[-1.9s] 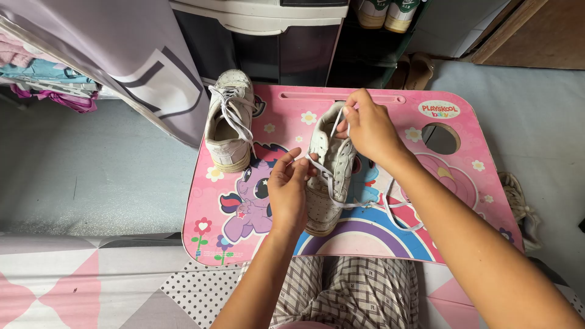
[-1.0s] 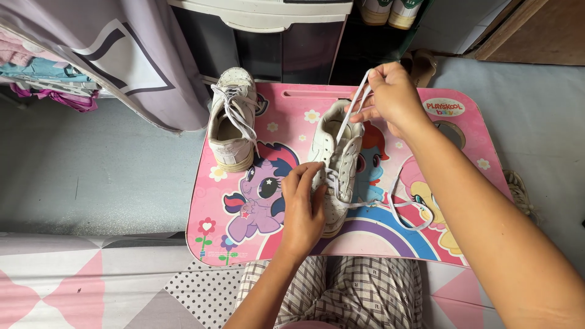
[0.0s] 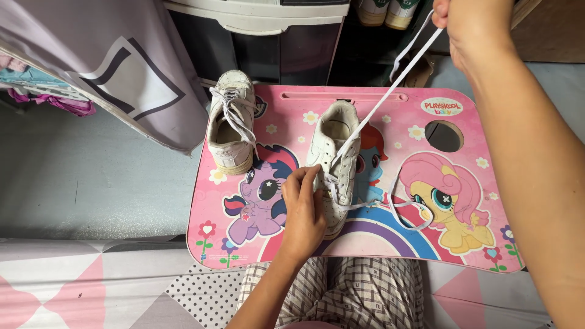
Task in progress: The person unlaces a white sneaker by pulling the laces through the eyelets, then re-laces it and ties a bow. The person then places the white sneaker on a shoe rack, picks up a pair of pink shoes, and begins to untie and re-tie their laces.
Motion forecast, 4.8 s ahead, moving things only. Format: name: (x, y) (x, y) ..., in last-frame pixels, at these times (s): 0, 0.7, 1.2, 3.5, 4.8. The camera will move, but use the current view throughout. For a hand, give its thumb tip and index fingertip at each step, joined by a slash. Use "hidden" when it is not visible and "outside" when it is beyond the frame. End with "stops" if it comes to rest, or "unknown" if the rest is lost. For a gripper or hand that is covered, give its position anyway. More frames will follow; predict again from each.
white shoelace: (338, 160) (341, 178) (344, 184) hidden (352, 181)
left hand: (318, 193)/(318, 167) (321, 201)/(321, 174) (326, 201)/(321, 183) (321, 200)/(323, 179) (330, 180)/(339, 164)
right hand: outside (368, 128)/(369, 123) (355, 191)/(360, 190) unknown

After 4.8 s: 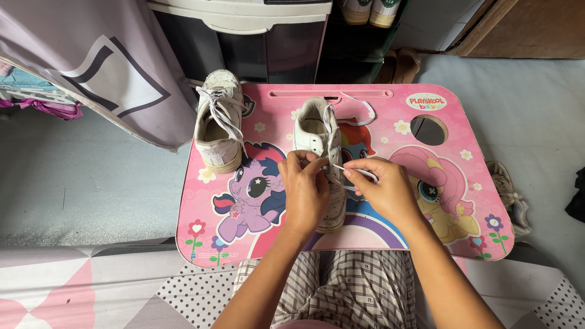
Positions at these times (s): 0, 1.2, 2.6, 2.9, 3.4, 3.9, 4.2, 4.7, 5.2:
white shoelace: (340, 178) (338, 174) (333, 153) (338, 154) (338, 152) (340, 147) (339, 144) (340, 143) (335, 141)
left hand: (318, 178)/(326, 161) (321, 151)/(325, 147) (206, 26)/(206, 24) (279, 131)/(282, 123) (328, 203)/(322, 176) (328, 200)/(328, 172) (329, 184)/(329, 169) (339, 196)/(320, 150) (334, 205)/(305, 164)
right hand: (348, 174)/(347, 167) (340, 139)/(337, 135) (330, 146)/(335, 144) (337, 123)/(342, 126) (355, 93)/(351, 100) (373, 68)/(367, 79) (370, 70)/(364, 82) (370, 69)/(365, 80) (368, 47)/(363, 60)

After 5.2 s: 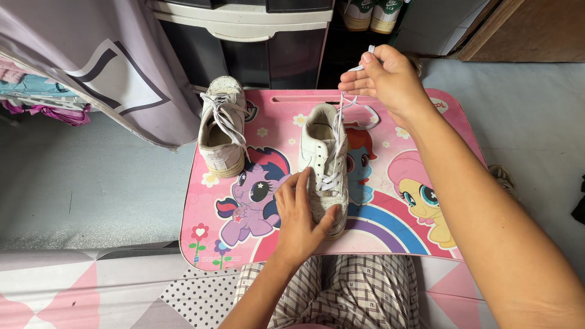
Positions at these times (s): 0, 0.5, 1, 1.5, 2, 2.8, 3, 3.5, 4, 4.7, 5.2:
white shoelace: (335, 146) (338, 144) (341, 140) (339, 139) (336, 138) (341, 145) (341, 156) (334, 169) (334, 169) (333, 174) (329, 177)
left hand: (335, 210)/(306, 169) (322, 176)/(316, 157) (330, 149)/(325, 147) (326, 155)/(329, 149) (319, 90)/(330, 96) (331, 95)/(322, 96) (270, 107)/(264, 102) (114, 120)/(109, 116) (75, 107)/(77, 106) (69, 100)/(81, 95) (308, 169)/(307, 164)
right hand: (366, 54)/(362, 66) (380, 54)/(373, 64) (378, 58)/(372, 65) (370, 77)/(360, 77) (370, 84)/(361, 79) (380, 74)/(360, 88) (422, 80)/(397, 96) (578, 64)/(535, 79) outside/(580, 69) (445, 133)/(427, 111) (333, 149)/(331, 135)

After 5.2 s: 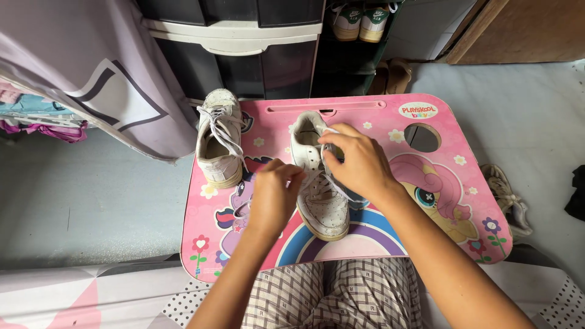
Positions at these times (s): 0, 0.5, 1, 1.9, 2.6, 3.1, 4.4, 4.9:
white sneaker: (320, 176) (323, 176) (321, 176) (319, 177) (311, 167) (320, 165) stops
white shoelace: (323, 181) (324, 182) (321, 180) (322, 172) (317, 156) (323, 156) stops
left hand: (302, 174)/(300, 170) (311, 173)/(308, 171) (308, 161)/(307, 150) (321, 138)/(318, 138) (310, 40)/(315, 52) (302, 159)/(307, 155) (312, 159)/(313, 154) (310, 166)/(307, 159)
right hand: (325, 154)/(322, 140) (323, 169)/(319, 153) (322, 169)/(322, 164) (333, 102)/(328, 108) (315, 137)/(310, 140) (327, 104)/(324, 115) (328, 103)/(322, 109) (329, 107)/(322, 110)

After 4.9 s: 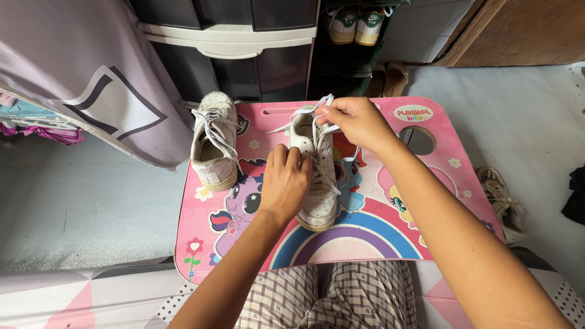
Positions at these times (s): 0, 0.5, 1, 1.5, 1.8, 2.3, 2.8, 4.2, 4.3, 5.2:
left hand: (306, 169)/(303, 162) (309, 170)/(309, 167) (319, 187)/(302, 152) (313, 184)/(301, 159) (307, 171)/(313, 160) (315, 167)/(321, 159) (315, 167)/(321, 156) (308, 99)/(311, 97) (305, 85)/(308, 82) (314, 187)/(317, 168)
right hand: (324, 111)/(318, 113) (327, 110)/(320, 116) (322, 82)/(317, 87) (341, 132)/(352, 123) (356, 136)/(355, 133) (339, 160)/(337, 152) (340, 161)/(340, 157) (326, 149)/(327, 144) (327, 147)/(327, 144) (357, 80)/(351, 85)

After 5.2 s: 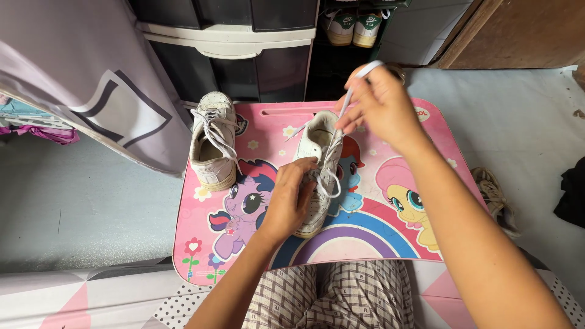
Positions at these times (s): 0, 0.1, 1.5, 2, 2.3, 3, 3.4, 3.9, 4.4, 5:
white shoelace: (329, 157) (331, 151) (332, 142) (330, 137) (330, 137) (329, 139) (324, 147) (324, 146) (328, 150) (332, 148)
left hand: (312, 187)/(316, 168) (313, 186)/(320, 171) (331, 184)/(296, 153) (317, 185)/(323, 171) (321, 177)/(319, 168) (313, 177)/(319, 158) (323, 169)/(326, 171) (320, 158)/(322, 170) (335, 184)/(323, 160) (328, 192)/(324, 149)
right hand: (355, 80)/(350, 85) (376, 54)/(369, 59) (423, 9)/(417, 17) (374, 71)/(375, 60) (359, 94)/(359, 83) (349, 132)/(343, 113) (331, 136)/(321, 133) (330, 132)/(331, 134) (332, 117)/(332, 117) (345, 99)/(345, 104)

